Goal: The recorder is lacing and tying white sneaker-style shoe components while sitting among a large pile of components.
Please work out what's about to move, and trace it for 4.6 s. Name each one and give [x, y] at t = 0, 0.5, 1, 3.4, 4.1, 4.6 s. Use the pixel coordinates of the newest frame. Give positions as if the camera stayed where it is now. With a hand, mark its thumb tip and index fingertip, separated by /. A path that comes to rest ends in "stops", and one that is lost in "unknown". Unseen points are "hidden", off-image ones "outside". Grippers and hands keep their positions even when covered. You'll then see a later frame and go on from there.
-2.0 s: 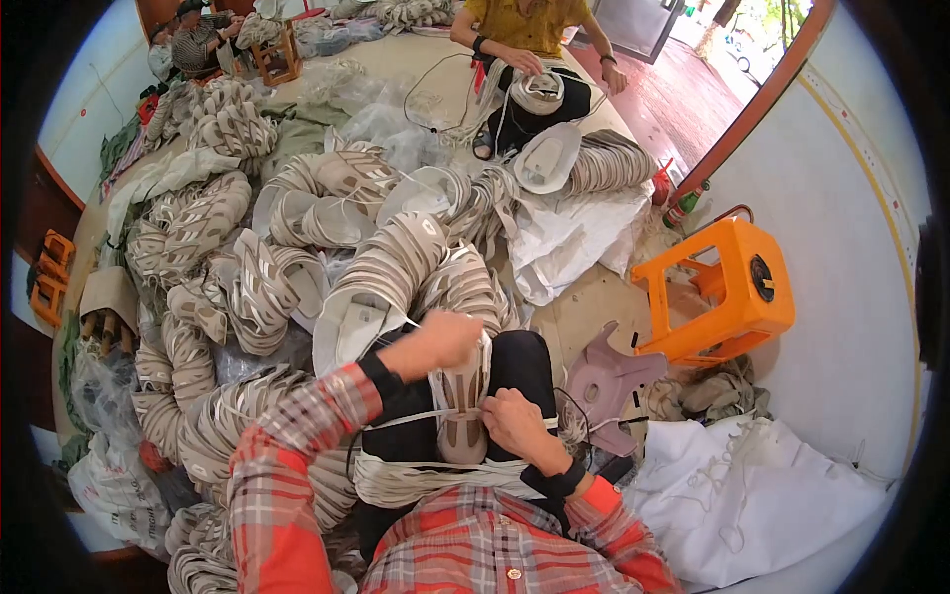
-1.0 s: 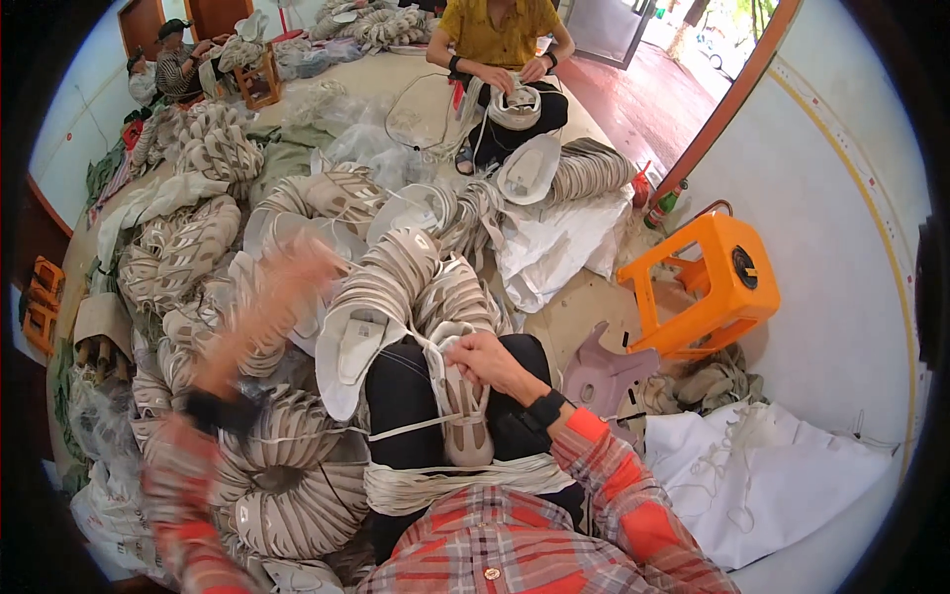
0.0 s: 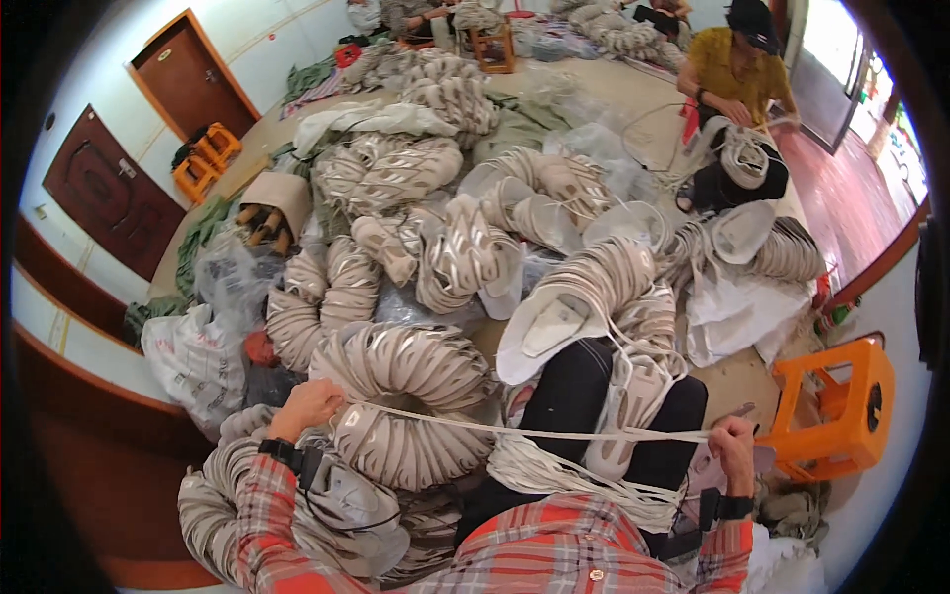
white flat shoelace: [572, 435] [545, 453] [602, 437] [665, 440] [619, 426] [632, 418]
left hand: [342, 398]/[341, 399] [456, 360]/[460, 352] [596, 430]/[592, 431] [654, 397]/[656, 378] [567, 422]/[565, 432] [634, 420]/[640, 423]
right hand: [713, 433]/[713, 443] [645, 547]/[641, 537] [620, 423]/[614, 422] [782, 459]/[786, 448] [640, 434]/[643, 439] [632, 421]/[641, 422]

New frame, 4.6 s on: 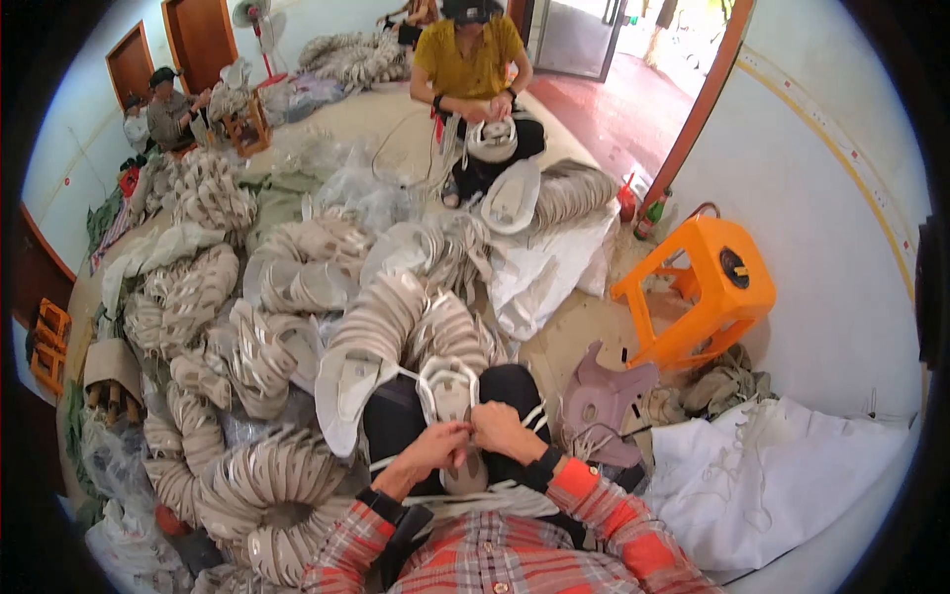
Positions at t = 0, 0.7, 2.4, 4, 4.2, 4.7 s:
white flat shoelace: [466, 429] [480, 423] [426, 464] [420, 435] [434, 431] [493, 405]
left hand: [465, 432]/[476, 430] [472, 438]/[468, 430] [154, 356]/[160, 351] [291, 447]/[288, 420] [316, 444]/[310, 421] [415, 448]/[424, 445]
right hand: [469, 431]/[480, 426] [482, 433]/[489, 419] [408, 499]/[404, 494] [519, 354]/[514, 359] [580, 343]/[577, 347] [751, 272]/[746, 255]

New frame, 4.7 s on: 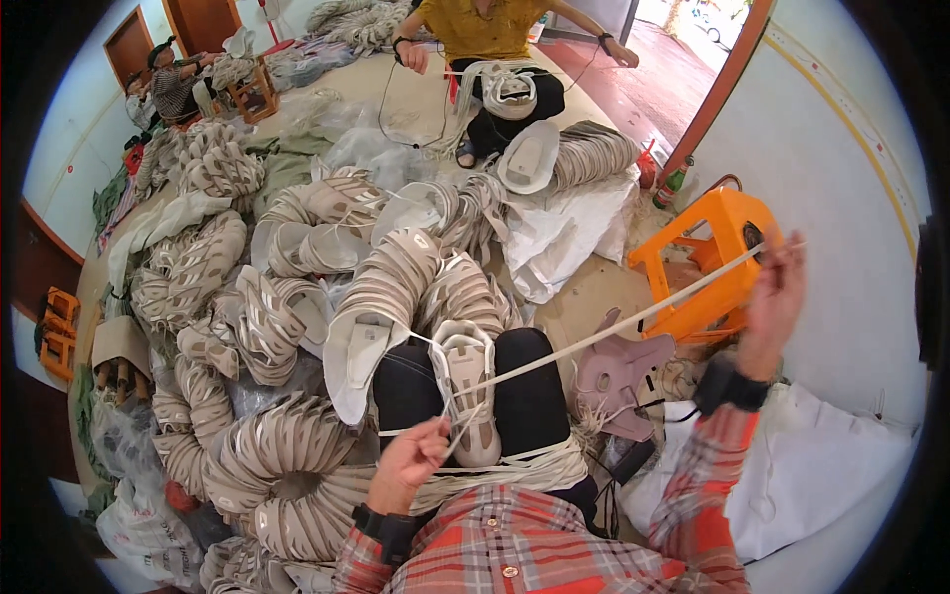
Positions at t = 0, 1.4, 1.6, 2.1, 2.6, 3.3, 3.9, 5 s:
white flat shoelace: [512, 373] [477, 390] [483, 391] [483, 390] [499, 384] [482, 388] [462, 384] [454, 393]
left hand: [427, 416]/[436, 413] [462, 413]/[464, 404] [474, 387]/[477, 382] [475, 386]/[484, 383] [487, 393]/[483, 386] [457, 357]/[453, 367] [428, 374]/[433, 378] [462, 354]/[452, 344]
right hand: [785, 249]/[780, 231] [525, 371]/[523, 367] [504, 388]/[503, 382] [503, 390]/[499, 381] [509, 396]/[507, 387] [499, 391]/[500, 386] [489, 395]/[485, 388] unknown

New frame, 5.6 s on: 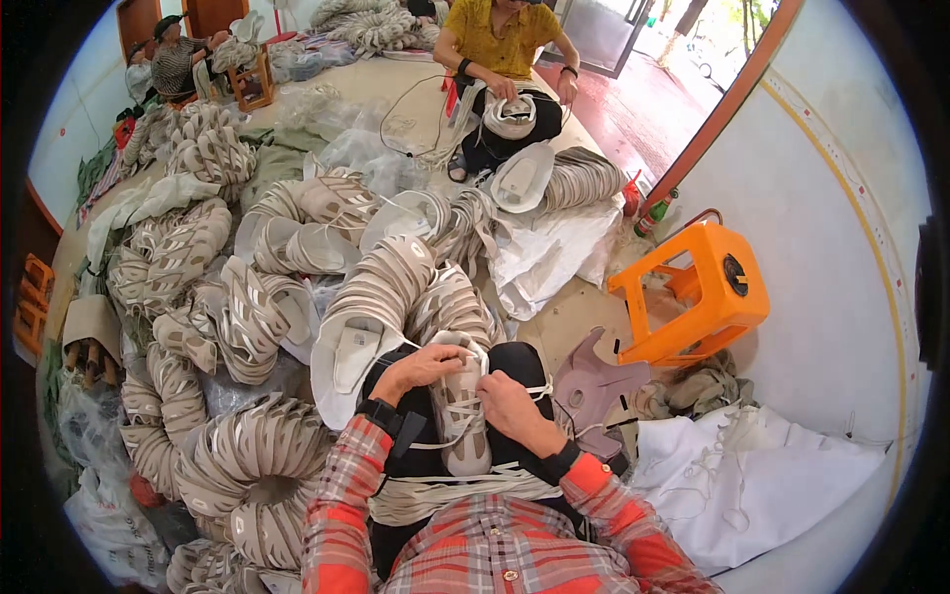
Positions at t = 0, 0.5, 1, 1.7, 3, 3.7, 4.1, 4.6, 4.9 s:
white flat shoelace: [469, 405] [466, 406] [458, 400] [458, 393] [410, 402] [390, 434] [445, 419] [444, 406] [442, 404]
left hand: [462, 366]/[472, 360] [462, 365]/[476, 355] [464, 364]/[475, 353] [462, 401]/[459, 393] [236, 419]/[236, 416] [203, 459]/[203, 462] [367, 384]/[366, 377] [431, 395]/[425, 394] [433, 392]/[426, 395]
right hand: [485, 393]/[484, 388] [477, 396]/[475, 387] [458, 397]/[459, 384] [458, 473]/[451, 459] [471, 377]/[476, 369] [428, 427]/[435, 427] [401, 541]/[392, 534] [454, 386]/[453, 385] [451, 386]/[444, 391]

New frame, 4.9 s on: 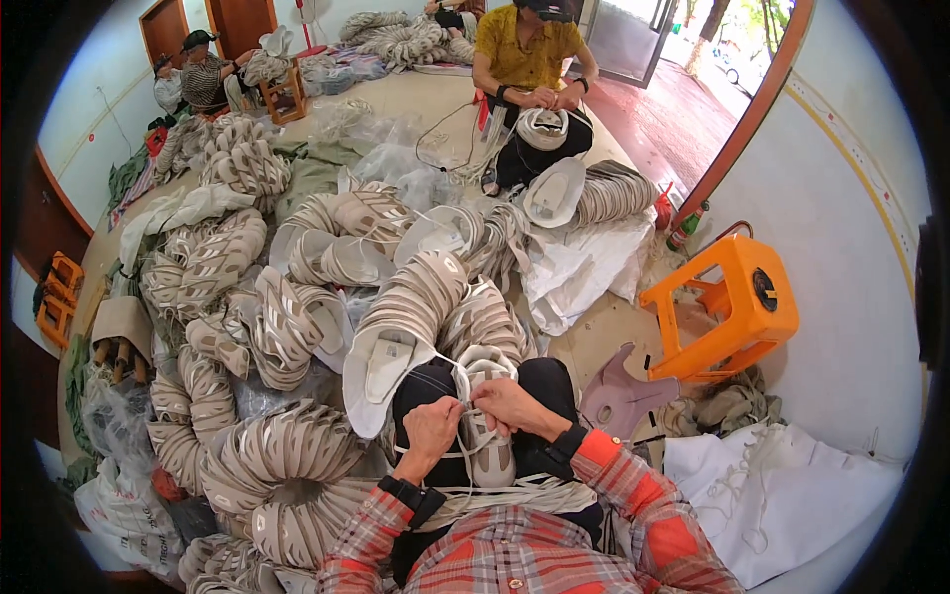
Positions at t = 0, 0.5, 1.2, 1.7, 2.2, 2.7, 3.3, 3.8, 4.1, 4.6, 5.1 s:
white flat shoelace: [472, 416] [476, 419] [486, 400] [508, 397] [504, 393] [503, 399] [466, 385] [416, 413] [474, 419] [474, 406] [472, 407]
left hand: [463, 404]/[457, 406] [463, 408]/[453, 415] [423, 423]/[428, 400] [489, 401]/[489, 393] [500, 389]/[500, 387] [477, 372]/[475, 371] [261, 346]/[261, 343] [306, 333]/[317, 324] [451, 396]/[453, 392] [462, 392]/[457, 391] [451, 399]/[453, 408]
right hand: [481, 399]/[475, 403] [477, 405]/[475, 411] [646, 336]/[648, 336] [564, 384]/[558, 380] [518, 401]/[518, 396] [526, 404]/[526, 396] [523, 417]/[526, 410] [443, 437]/[449, 430] [494, 432]/[489, 418] [483, 386]/[478, 384] [497, 372]/[493, 367]

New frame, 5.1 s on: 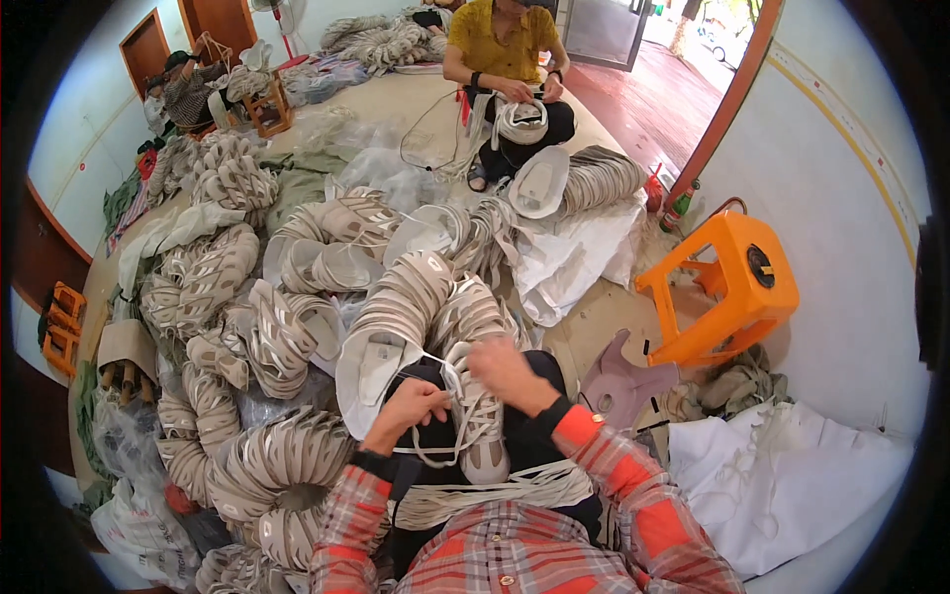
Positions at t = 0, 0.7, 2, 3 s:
white flat shoelace: [463, 404] [464, 388] [467, 402] [379, 466]
left hand: [441, 397]/[444, 405] [415, 384]/[408, 358] [447, 414]/[439, 418] [178, 522]/[179, 526]
right hand: [486, 367]/[482, 363] [525, 346]/[516, 346] [516, 413]/[513, 410] [478, 419]/[489, 428]

